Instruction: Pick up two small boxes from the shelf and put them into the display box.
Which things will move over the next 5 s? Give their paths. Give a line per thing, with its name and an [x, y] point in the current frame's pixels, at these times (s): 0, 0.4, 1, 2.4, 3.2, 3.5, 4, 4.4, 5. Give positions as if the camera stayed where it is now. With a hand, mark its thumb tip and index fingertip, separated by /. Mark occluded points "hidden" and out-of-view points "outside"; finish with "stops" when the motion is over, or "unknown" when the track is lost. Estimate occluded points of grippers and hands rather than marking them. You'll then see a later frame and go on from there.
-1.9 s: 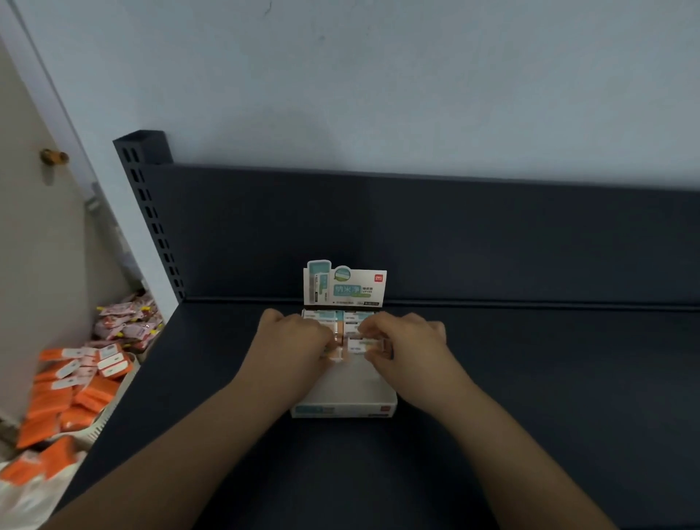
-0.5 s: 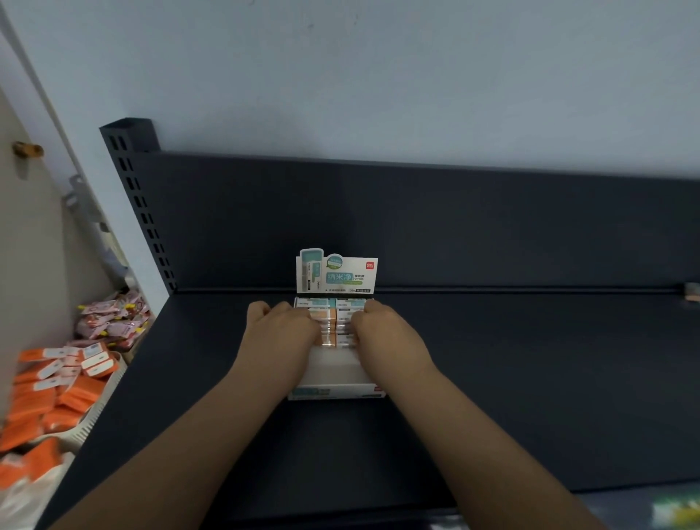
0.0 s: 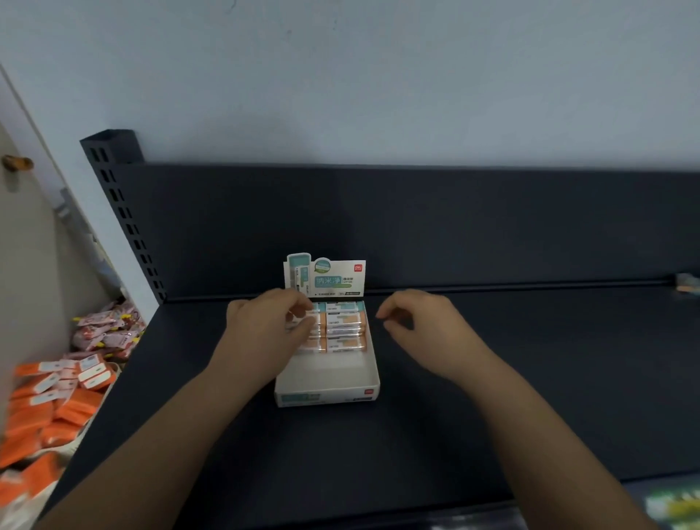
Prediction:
small orange and white box: hidden hidden hidden hidden [688, 298] [682, 299] [617, 344] [534, 397] [355, 353]
small orange and white box: hidden hidden hidden outside outside outside [688, 341] [593, 383] [427, 339]
left hand: [316, 318]/[315, 306] [417, 325]/[405, 296] [616, 347]/[582, 313] [698, 291]/[697, 271] [688, 301]/[692, 286] [682, 304]/[692, 290] [628, 348]/[635, 335] [544, 404]/[536, 376] [365, 357]/[353, 331]
right hand: [387, 322]/[376, 314] [469, 334]/[459, 312] [634, 340]/[615, 313] outside outside outside [685, 349]/[677, 325] [587, 390]/[580, 359] [427, 356]/[412, 321]

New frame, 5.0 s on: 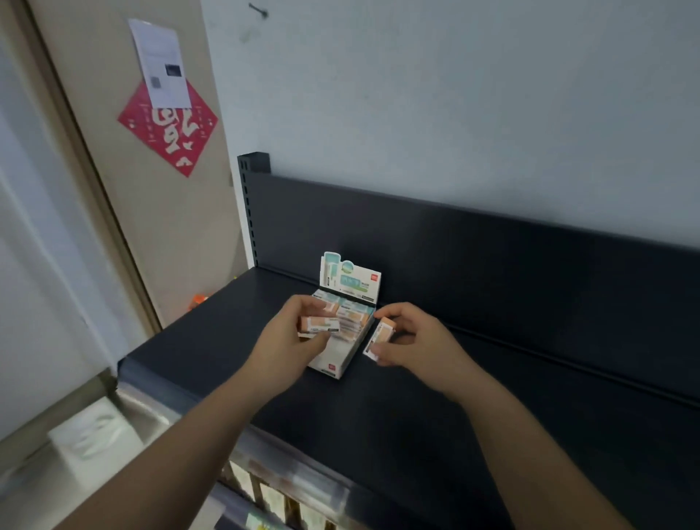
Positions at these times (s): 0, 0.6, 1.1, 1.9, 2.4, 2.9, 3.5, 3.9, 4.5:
small orange and white box: [320, 325] [320, 298] [325, 315] [319, 317] stops
small orange and white box: [380, 339] [345, 310] [343, 322] [344, 324] stops
left hand: [328, 332]/[325, 309] [322, 312]/[337, 302] [330, 316]/[326, 309] [317, 322]/[315, 313] [317, 320]/[316, 312] [319, 319]/[318, 307] [317, 319]/[315, 308] [319, 317]/[305, 301] [317, 305]/[315, 290]
right hand: [372, 351]/[372, 320] [334, 318]/[340, 295] [331, 324]/[347, 315] [340, 319]/[350, 309] [343, 345]/[349, 338] [346, 328]/[345, 322] [341, 319]/[348, 312] [345, 322]/[352, 316] [349, 316]/[354, 307]

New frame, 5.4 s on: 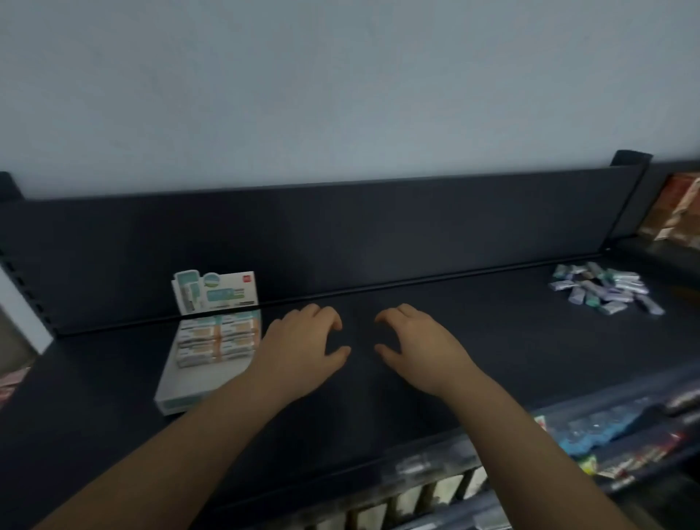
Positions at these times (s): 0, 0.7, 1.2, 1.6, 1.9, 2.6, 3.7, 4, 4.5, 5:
small orange and white box: hidden hidden hidden [573, 277] [573, 277] [573, 277] [581, 276] [575, 276] [534, 300] [435, 331]
small orange and white box: hidden hidden hidden hidden hidden hidden [622, 286] [626, 281] [616, 280] [503, 315]
left hand: [353, 343]/[342, 323] [569, 360]/[546, 337] [595, 327]/[580, 308] [610, 293]/[614, 290] [620, 273]/[619, 265] [607, 274]/[590, 277] [597, 270]/[595, 262] [599, 271]/[593, 259] [561, 299]/[567, 283] [453, 332]/[455, 315]
right hand: [373, 341]/[374, 312] [580, 351]/[566, 324] [621, 324]/[611, 309] [649, 293]/[641, 284] [632, 274]/[627, 264] [636, 291]/[620, 281] [620, 292]/[619, 285] [622, 290]/[623, 276] [612, 282]/[607, 265] [508, 325]/[500, 312]

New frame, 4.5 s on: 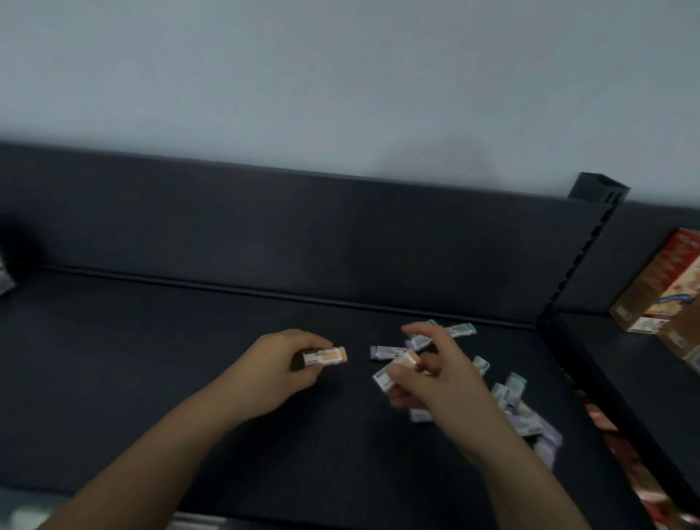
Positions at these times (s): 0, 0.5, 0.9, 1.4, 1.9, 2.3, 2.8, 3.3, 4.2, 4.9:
small orange and white box: [325, 356] [144, 351] [63, 338] outside outside outside outside outside outside outside
small orange and white box: [396, 369] [176, 361] [100, 351] outside outside outside outside outside outside outside
left hand: [321, 367]/[339, 349] [117, 361]/[128, 341] [29, 347]/[41, 324] outside outside outside outside outside outside outside
right hand: [391, 370]/[395, 341] [174, 377]/[172, 356] [89, 369]/[100, 348] outside outside outside outside outside outside outside

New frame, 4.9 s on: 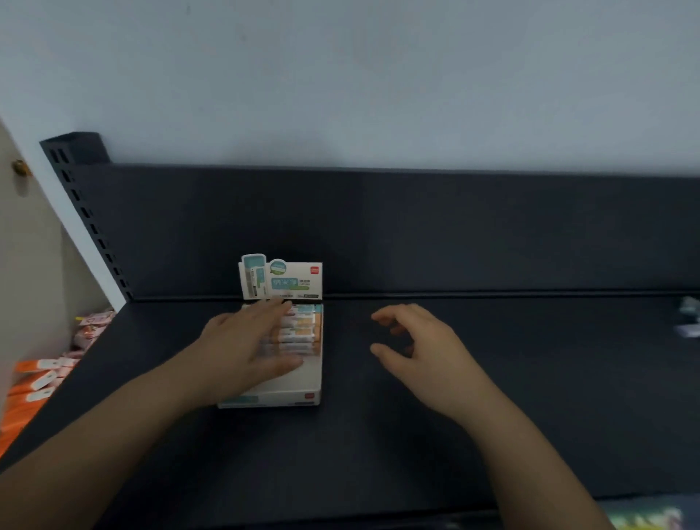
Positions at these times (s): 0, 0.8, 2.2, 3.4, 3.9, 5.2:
small purple and white box: hidden outside outside [647, 360] [473, 372] [261, 360]
small purple and white box: hidden hidden hidden outside [591, 380] [275, 366]
left hand: [303, 357]/[294, 299] [421, 340]/[387, 291] outside [654, 375]/[656, 344] [471, 390]/[476, 349] [264, 356]/[265, 350]
right hand: [372, 344]/[368, 313] [678, 403]/[658, 371] outside outside [555, 374]/[534, 356] [291, 363]/[287, 344]

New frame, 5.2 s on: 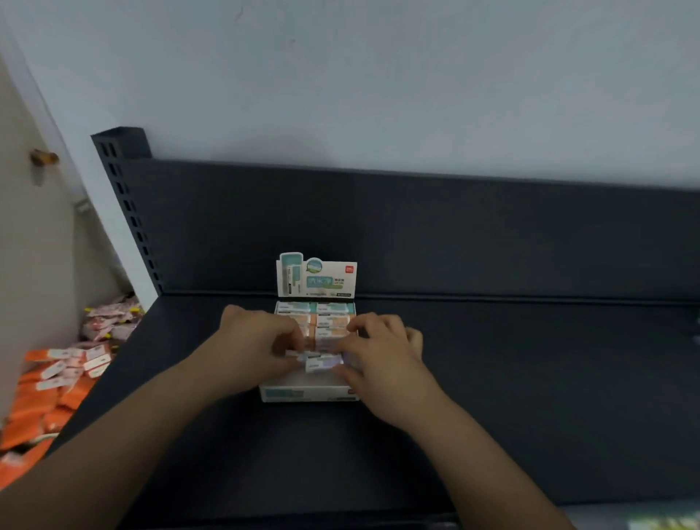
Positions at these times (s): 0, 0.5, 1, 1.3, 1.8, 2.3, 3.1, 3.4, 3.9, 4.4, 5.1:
left hand: [302, 353]/[303, 347] [287, 372]/[290, 363] [298, 344]/[307, 348] [294, 344]/[303, 346] [286, 346]/[297, 351] [289, 322]/[290, 300] [291, 329]/[292, 301] [292, 330]/[293, 302] [297, 331]/[298, 298] [301, 337]/[301, 295] [299, 333]/[299, 310]
right hand: [331, 359]/[325, 342] [338, 357]/[333, 340] [332, 360]/[334, 346] [334, 356]/[337, 346] [344, 348]/[348, 335] [345, 338]/[339, 319] [321, 343]/[322, 302] [309, 344]/[321, 298] [311, 345]/[324, 296] [310, 351]/[320, 301] [335, 336]/[333, 315]

